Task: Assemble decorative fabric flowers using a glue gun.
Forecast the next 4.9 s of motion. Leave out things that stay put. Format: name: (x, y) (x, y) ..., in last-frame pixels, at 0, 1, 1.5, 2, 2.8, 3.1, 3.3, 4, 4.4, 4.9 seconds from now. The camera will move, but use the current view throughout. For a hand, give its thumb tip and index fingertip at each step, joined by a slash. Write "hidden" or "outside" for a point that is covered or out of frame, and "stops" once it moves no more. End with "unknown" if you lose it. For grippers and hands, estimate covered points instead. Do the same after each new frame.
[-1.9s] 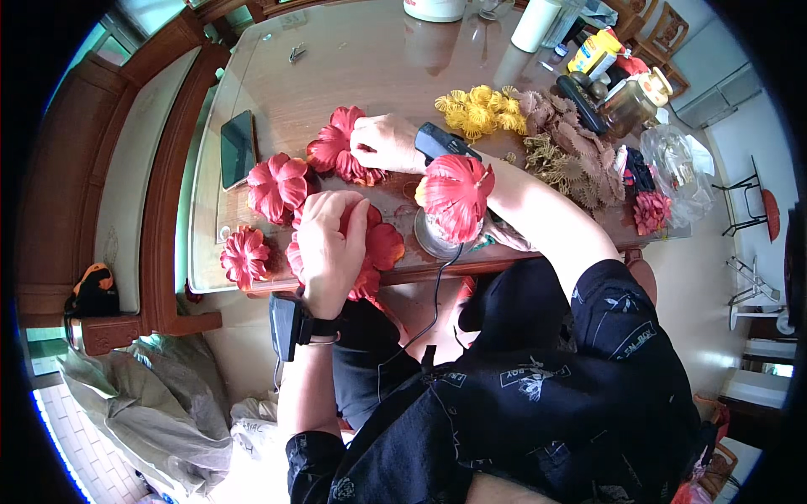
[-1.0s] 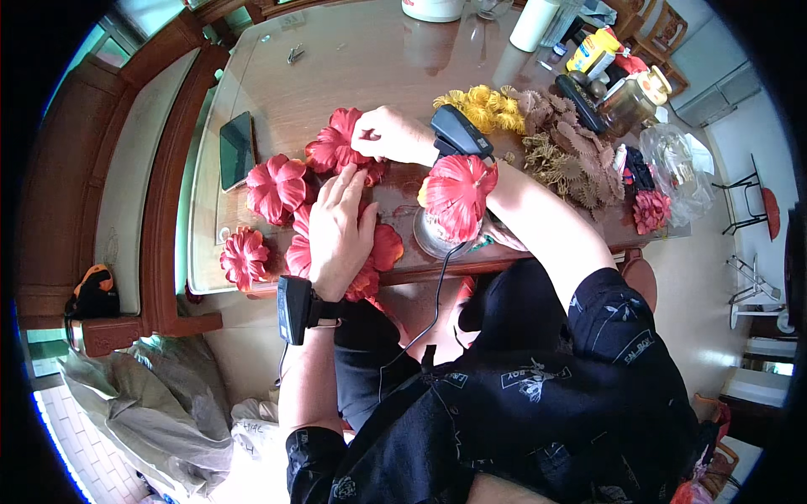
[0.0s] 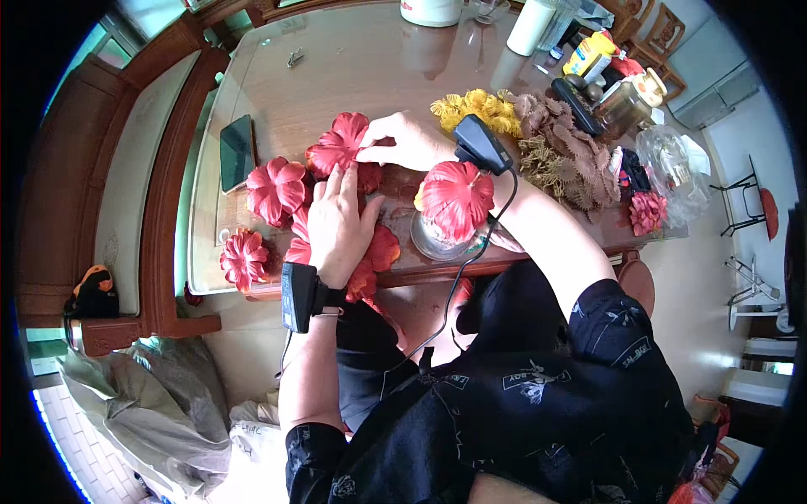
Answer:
red fabric petal layer: (344, 146) (367, 171) (358, 253) (365, 285) (372, 285) (402, 296) (425, 322) (445, 330) (437, 326) (443, 331)
left hand: (375, 198)/(350, 165) (353, 202)/(365, 179) (365, 265)/(345, 235) (378, 295)/(361, 270) (380, 298)/(371, 264) (400, 305)/(391, 274) (378, 315)/(357, 270) (425, 327)/(423, 313) (434, 332)/(435, 320) (434, 332)/(438, 316)
right hand: (364, 155)/(360, 149) (444, 207)/(435, 192) (434, 270)/(427, 242) (483, 258)/(490, 257) (496, 279)/(498, 250) (453, 302)/(447, 292) (455, 313)/(454, 292) (455, 318)/(458, 312) (460, 333)/(464, 323) (457, 338)/(464, 332)

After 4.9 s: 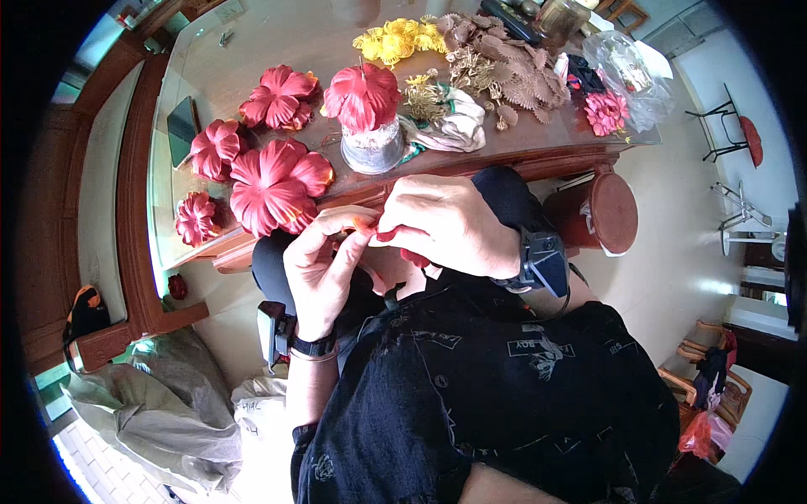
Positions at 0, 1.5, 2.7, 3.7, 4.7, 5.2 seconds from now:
red fabric petal layer: (373, 232) (380, 181) (388, 187) (367, 72) (372, 83) (369, 98)
red fabric petal layer: hidden (264, 201) (287, 53) stops
left hand: (366, 236)/(366, 218) (225, 217)/(213, 212) (377, 233)/(373, 189) (329, 69)/(339, 63) (340, 78)/(349, 79) (340, 88)/(345, 87)
right hand: (389, 238)/(394, 228) (413, 174)/(425, 170) (412, 163)/(412, 159) (408, 49)/(408, 52) (409, 62)/(415, 67) (403, 89)/(403, 90)

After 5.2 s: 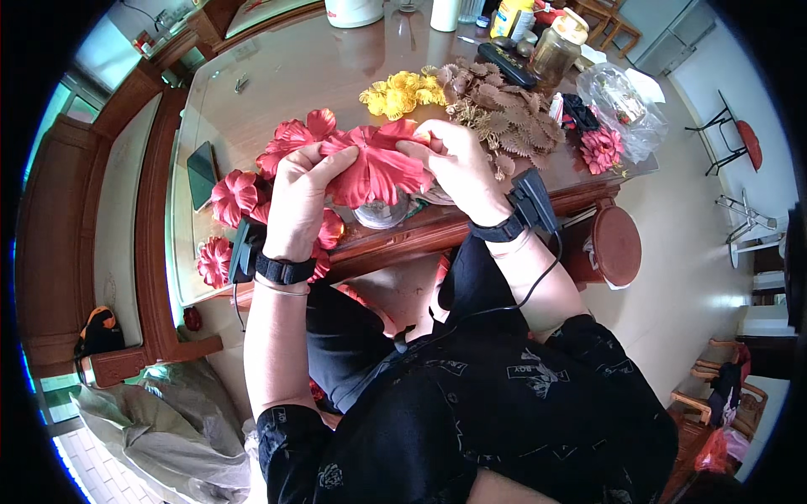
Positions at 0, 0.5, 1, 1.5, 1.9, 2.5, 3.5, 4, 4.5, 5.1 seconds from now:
large red fabric petal layer: (324, 234) (324, 234) (324, 234) (324, 234) (324, 234) (324, 234) (324, 234) (280, 242) (274, 276) (304, 285)
left hand: (348, 151)/(352, 151) (353, 149)/(358, 149) (352, 149)/(359, 146) (348, 151)/(354, 146) (327, 177)/(331, 168) (314, 228)/(323, 230) (295, 276)/(302, 275) (297, 282)/(298, 274) (268, 276)/(277, 258) (310, 289)/(288, 271)
right hand: (405, 150)/(405, 150) (402, 149)/(402, 148) (396, 136)/(388, 127) (397, 141)/(387, 137) (426, 130)/(410, 138) (459, 205)/(460, 186) (382, 230)/(388, 230) (309, 255)/(307, 240) (326, 265)/(312, 251) (343, 272)/(339, 257)

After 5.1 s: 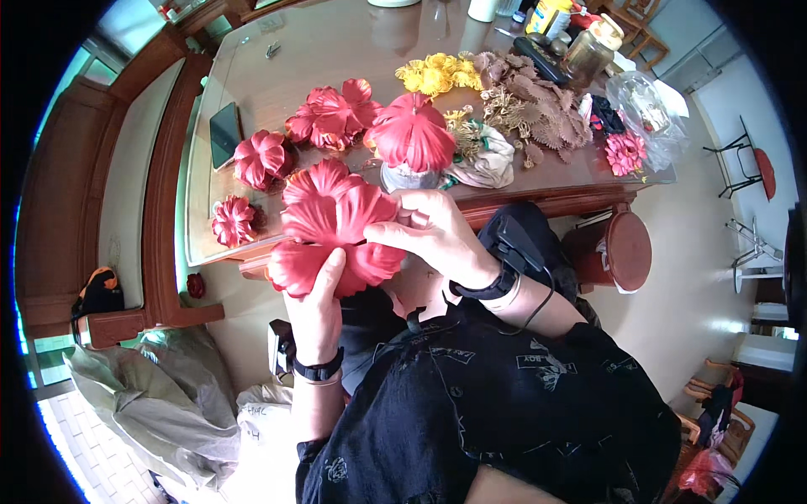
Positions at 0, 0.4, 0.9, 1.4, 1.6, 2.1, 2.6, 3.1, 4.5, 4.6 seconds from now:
large red fabric petal layer: (338, 242) (390, 143) (412, 100) (417, 100) (416, 99) (413, 101) (420, 100) (418, 112) (418, 126) (419, 126)
left hand: (335, 252)/(313, 232) (361, 157)/(362, 136) (380, 98)/(387, 90) (382, 99)/(391, 89) (387, 102)/(389, 92) (370, 102)/(376, 95) (375, 102)/(377, 97) (377, 106)/(378, 105) (352, 125)/(364, 115) (349, 125)/(362, 115)
right hand: (373, 237)/(368, 222) (443, 138)/(442, 148) (459, 93)/(449, 83) (464, 87)/(456, 81) (461, 84)/(453, 79) (457, 77)/(449, 73) (460, 77)/(449, 68) (457, 88)/(448, 80) (458, 109)/(447, 107) (464, 104)/(446, 106)

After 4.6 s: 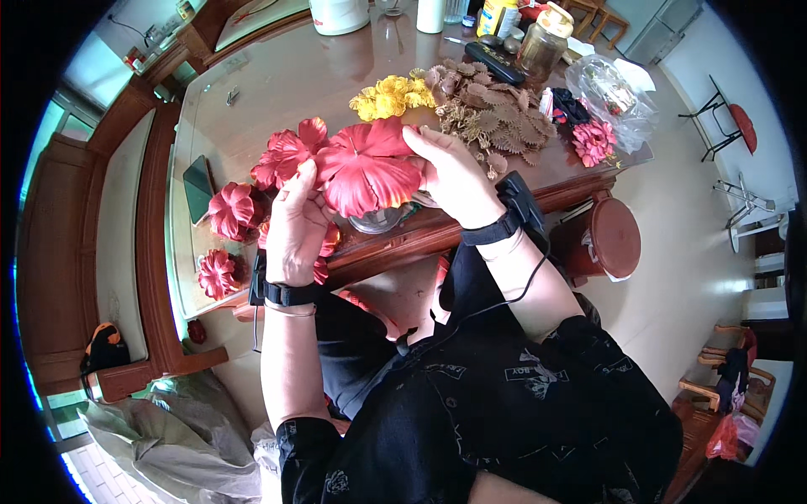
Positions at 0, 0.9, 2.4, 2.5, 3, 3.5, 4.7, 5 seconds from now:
brown fabric calyx piece: hidden hidden hidden hidden hidden (440, 85) (350, 135) (347, 137)
left hand: (303, 172)/(315, 160) (299, 198)/(307, 185) (308, 228)/(316, 234) (308, 232)/(318, 240) (317, 240)/(326, 244) (401, 344)/(398, 353) (330, 229)/(333, 222) (325, 167)/(331, 159)
right hand: (409, 131)/(392, 136) (441, 198)/(443, 193) (461, 93)/(446, 79) (445, 91)/(429, 78) (443, 82)/(444, 79) (446, 88)/(439, 79) (362, 130)/(352, 122) (357, 130)/(345, 123)

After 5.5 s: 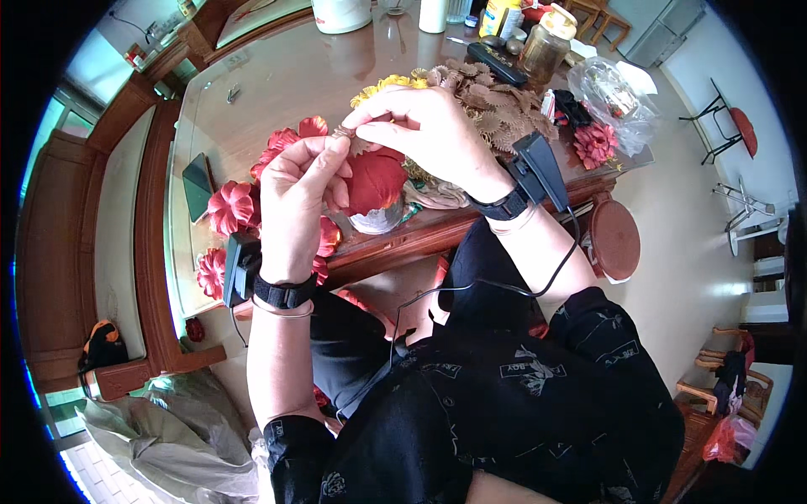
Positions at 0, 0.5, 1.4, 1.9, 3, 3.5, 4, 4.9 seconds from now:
brown fabric calyx piece: (353, 140) (355, 137) (363, 156) stops
left hand: (337, 143)/(343, 153) (337, 142)/(344, 150) (346, 155)/(351, 166) (348, 156)/(351, 165) (343, 191)/(332, 167) (334, 248)/(330, 237) (306, 290)/(306, 288) (310, 279)/(298, 266)
right hand: (366, 129)/(351, 122) (372, 130)/(356, 121) (372, 148)/(365, 146) (369, 152)/(368, 147) (441, 198)/(441, 183) (437, 205)/(437, 196) (323, 272)/(315, 247) (318, 265)/(309, 240)

